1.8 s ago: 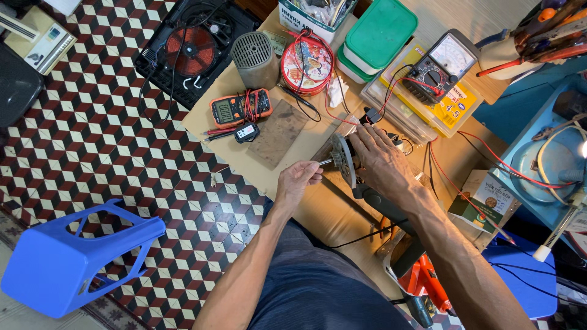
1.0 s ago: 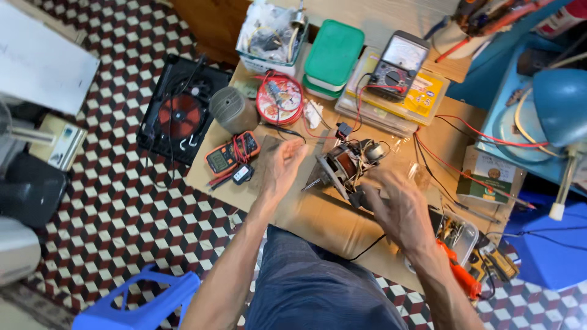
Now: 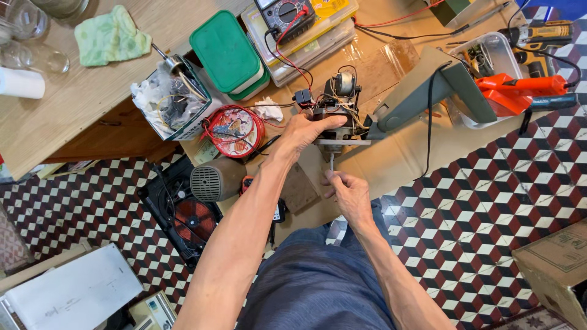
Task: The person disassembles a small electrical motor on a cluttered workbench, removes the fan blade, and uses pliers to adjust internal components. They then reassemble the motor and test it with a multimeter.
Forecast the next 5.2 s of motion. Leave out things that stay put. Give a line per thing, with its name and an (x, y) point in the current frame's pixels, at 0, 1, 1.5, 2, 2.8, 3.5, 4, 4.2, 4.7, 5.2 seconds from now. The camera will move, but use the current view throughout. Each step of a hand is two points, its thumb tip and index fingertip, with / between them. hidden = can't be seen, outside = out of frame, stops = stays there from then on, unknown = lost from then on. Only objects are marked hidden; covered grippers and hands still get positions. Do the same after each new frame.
grey fan body with exposed motor: (378, 126) (376, 128) (377, 127) (376, 127) (375, 129) (377, 125) (378, 130) (376, 131) (364, 142) (376, 141)
yellow and black cordless drill: (539, 39) (539, 39) (539, 39) (539, 39) (539, 39) (539, 39) (539, 39) (539, 39) (539, 39) (546, 66)
left hand: (340, 123)/(331, 119) (338, 122)/(329, 122) (338, 123)/(329, 123) (338, 122)/(332, 120) (338, 123)/(331, 122) (340, 121)/(331, 121) (339, 126)/(329, 124) (340, 128)/(332, 124) (345, 138)/(323, 129) (337, 177)/(316, 175)
right hand: (329, 173)/(323, 180) (326, 174)/(325, 179) (327, 174)/(325, 180) (325, 173)/(323, 177) (326, 176)/(325, 178) (329, 173)/(332, 175) (329, 166)/(323, 175) (328, 174)/(331, 179) outside (527, 87)/(531, 85)

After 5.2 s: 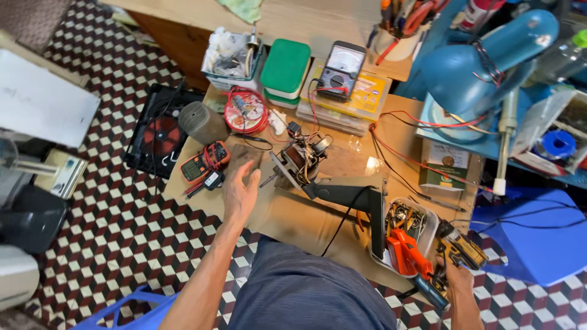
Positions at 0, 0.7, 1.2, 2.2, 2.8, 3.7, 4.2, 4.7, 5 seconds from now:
grey fan body with exposed motor: (318, 191) (318, 191) (318, 191) (318, 191) (305, 195) stops
yellow and black cordless drill: (459, 249) (486, 291) (523, 278) (434, 231) (417, 213) (515, 312) (462, 252) (457, 240) (457, 242)
left hand: (259, 173)/(250, 162) (262, 179)/(255, 170) (258, 153)/(261, 145) (272, 139)/(272, 133) (289, 148)/(287, 137) (309, 150)/(306, 143) stops
right hand: (437, 252)/(443, 255) (446, 273)/(448, 273) (479, 282)/(470, 265) (415, 235)/(414, 225) (397, 217)/(400, 208) (506, 296)/(503, 296) (456, 247)/(450, 247) (462, 243)/(464, 248) (409, 207)/(404, 203)

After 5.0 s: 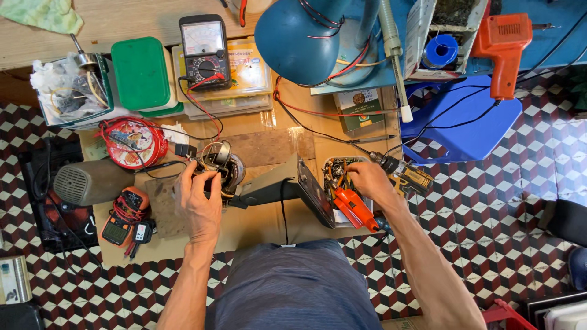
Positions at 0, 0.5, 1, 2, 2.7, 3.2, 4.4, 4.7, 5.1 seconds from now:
grey fan body with exposed motor: (246, 199) (238, 200) (237, 197) (228, 199) (228, 200) (223, 201) (187, 217) (194, 221) (217, 206)
orange-handled pliers: hidden hidden hidden (296, 225) (284, 235) (296, 235) (222, 229) (242, 201) (226, 183)
left hand: (218, 177)/(211, 174) (213, 178)/(205, 175) (213, 176)/(205, 172) (182, 187)/(171, 173) (184, 187)/(176, 173) (181, 187)/(173, 173) (197, 234)/(216, 223) (185, 193)/(185, 185) (207, 181)/(194, 172)
right hand: (350, 171)/(345, 168) (352, 177)/(340, 164) (342, 172)/(344, 167) (302, 219)/(307, 214) (297, 247)/(298, 238) (300, 252)/(308, 237) (213, 248)/(226, 262) (238, 213)/(246, 208) (226, 189)/(234, 173)

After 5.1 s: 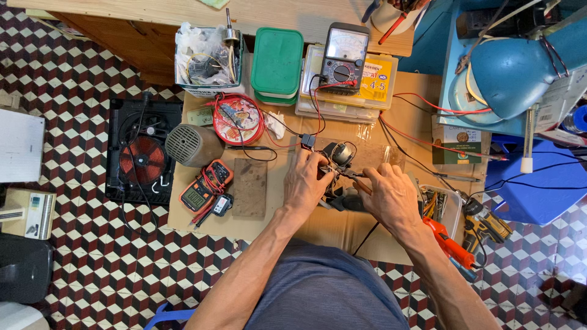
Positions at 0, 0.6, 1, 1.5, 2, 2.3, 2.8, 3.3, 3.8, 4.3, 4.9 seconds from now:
orange-handled pliers: (359, 181) (351, 174) (341, 171) (339, 174) (342, 176) (351, 179) (361, 184) (350, 194) (348, 192) (344, 192) (340, 192)
right hand: (355, 187)/(365, 174) (358, 182)/(364, 172) (361, 185)/(362, 173) (366, 182)/(363, 172) (353, 177)/(363, 172) (354, 184)/(369, 187) (354, 190)/(359, 198) (340, 198)/(345, 216) (339, 202)/(352, 214) (343, 193)/(337, 205) (338, 188)/(334, 206)

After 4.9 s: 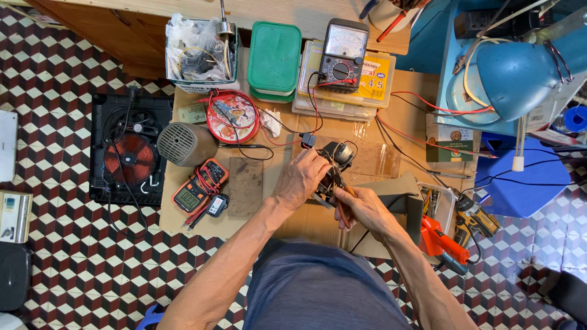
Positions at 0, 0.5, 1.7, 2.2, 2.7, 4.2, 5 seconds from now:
orange-handled pliers: (342, 192) (346, 191) (334, 220) (336, 231) stops
left hand: (328, 168)/(324, 164) (327, 168)/(325, 165) (293, 160)/(287, 154) (324, 180)/(297, 155) (307, 157)/(301, 146) (293, 151)/(293, 158) (300, 154)/(300, 145)
right hand: (339, 188)/(335, 206) (341, 184)/(341, 202) (337, 232)/(344, 226) (336, 175)/(338, 166) (337, 176)/(340, 175) (374, 166)/(378, 164) (384, 189)/(389, 177)

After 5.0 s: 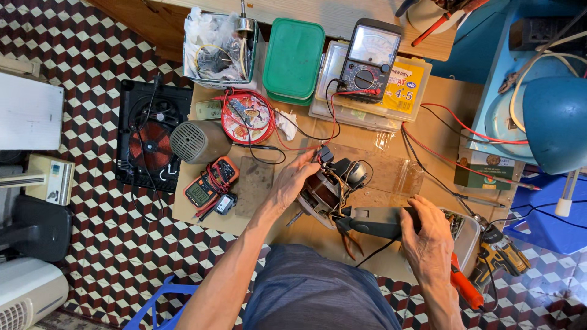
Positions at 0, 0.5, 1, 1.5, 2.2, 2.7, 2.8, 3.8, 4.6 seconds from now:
grey fan body with exposed motor: (350, 220) (349, 219) (352, 218) (352, 215) (361, 216) (389, 213) (388, 215) (360, 194) (363, 193)
left hand: (314, 165)/(318, 152) (311, 163)/(308, 154) (301, 193)/(291, 176) (311, 189)/(309, 188) (297, 190)/(294, 206) (322, 174)/(329, 181) (323, 173)/(324, 184) (307, 177)/(308, 183) (314, 171)/(314, 182)
right hand: (403, 214)/(413, 201) (403, 212)/(411, 200) (408, 212)/(413, 200) (413, 225)/(436, 195) (427, 266)/(467, 214) (434, 294)/(520, 265) (434, 288)/(511, 256) (425, 217)/(448, 173) (524, 249)/(535, 229)

